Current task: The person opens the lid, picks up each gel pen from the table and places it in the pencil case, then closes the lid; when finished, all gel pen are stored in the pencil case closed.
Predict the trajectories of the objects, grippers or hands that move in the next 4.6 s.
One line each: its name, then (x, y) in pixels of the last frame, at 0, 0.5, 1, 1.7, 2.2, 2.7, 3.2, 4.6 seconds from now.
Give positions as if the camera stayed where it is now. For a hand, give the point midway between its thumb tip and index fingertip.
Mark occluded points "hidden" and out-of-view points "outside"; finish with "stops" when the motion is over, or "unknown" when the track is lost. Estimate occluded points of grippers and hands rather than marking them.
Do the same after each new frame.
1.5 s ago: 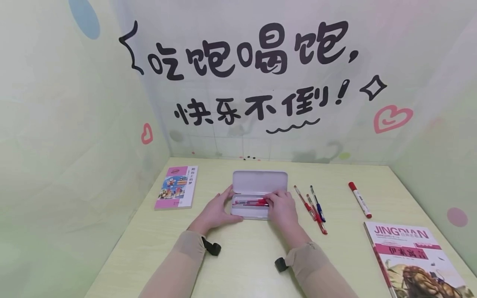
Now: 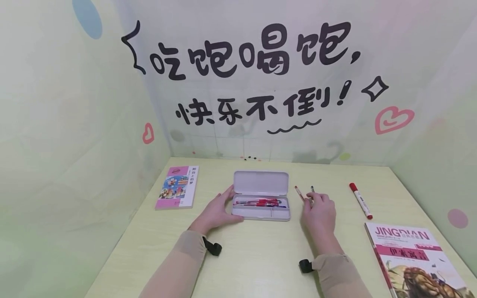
blue gel pen: (318, 204) (319, 204) (319, 204) (319, 202) (311, 196) (302, 196) (282, 196) (258, 202)
right hand: (309, 198) (318, 203) (323, 207) (323, 206) (316, 200) (307, 197) (288, 200) (266, 205)

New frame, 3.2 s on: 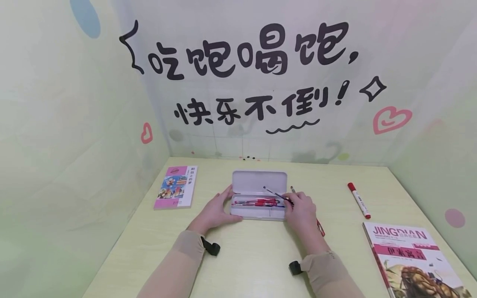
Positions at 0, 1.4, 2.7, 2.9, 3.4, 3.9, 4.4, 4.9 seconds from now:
blue gel pen: (280, 196) (257, 202) (260, 205) stops
right hand: (286, 200) (265, 204) (290, 198) (296, 198) (308, 201) (312, 207) stops

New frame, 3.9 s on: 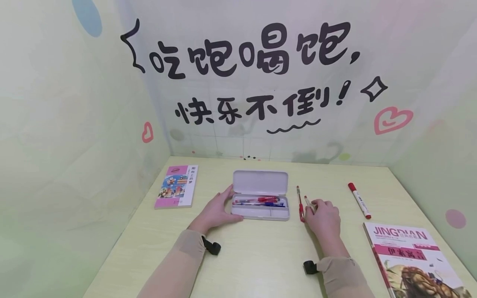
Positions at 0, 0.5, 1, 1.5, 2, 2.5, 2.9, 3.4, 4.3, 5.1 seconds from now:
red gel pen: (315, 214) (315, 214) (314, 215) (314, 214) (303, 198) (263, 198) (253, 199) (253, 200) (254, 201) (258, 201)
right hand: (312, 207) (313, 209) (313, 209) (313, 208) (301, 198) (276, 200) (259, 201) (254, 202) (253, 204) (276, 200)

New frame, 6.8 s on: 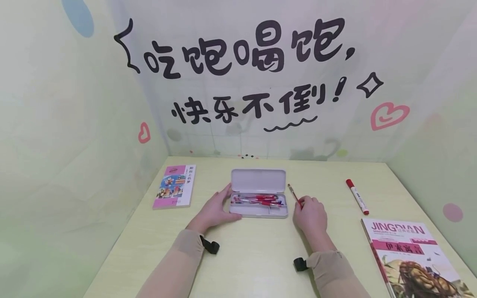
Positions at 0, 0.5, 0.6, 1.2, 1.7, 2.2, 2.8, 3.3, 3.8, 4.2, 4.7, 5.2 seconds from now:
red gel pen: (298, 200) (297, 200) (297, 200) (295, 203) (297, 197) (286, 187) (254, 197) (253, 198) (255, 197) (254, 197) hidden hidden
right hand: (301, 205) (300, 206) (299, 206) (296, 205) (298, 199) (290, 191) (262, 199) (261, 200) (266, 203) (263, 200) (273, 168) (273, 172)

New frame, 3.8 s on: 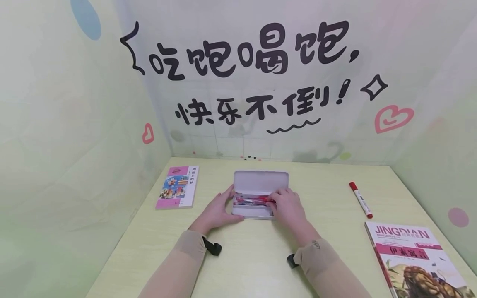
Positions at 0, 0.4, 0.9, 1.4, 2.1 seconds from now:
right hand: (269, 205) (266, 202) (276, 170) (276, 173) (276, 207)

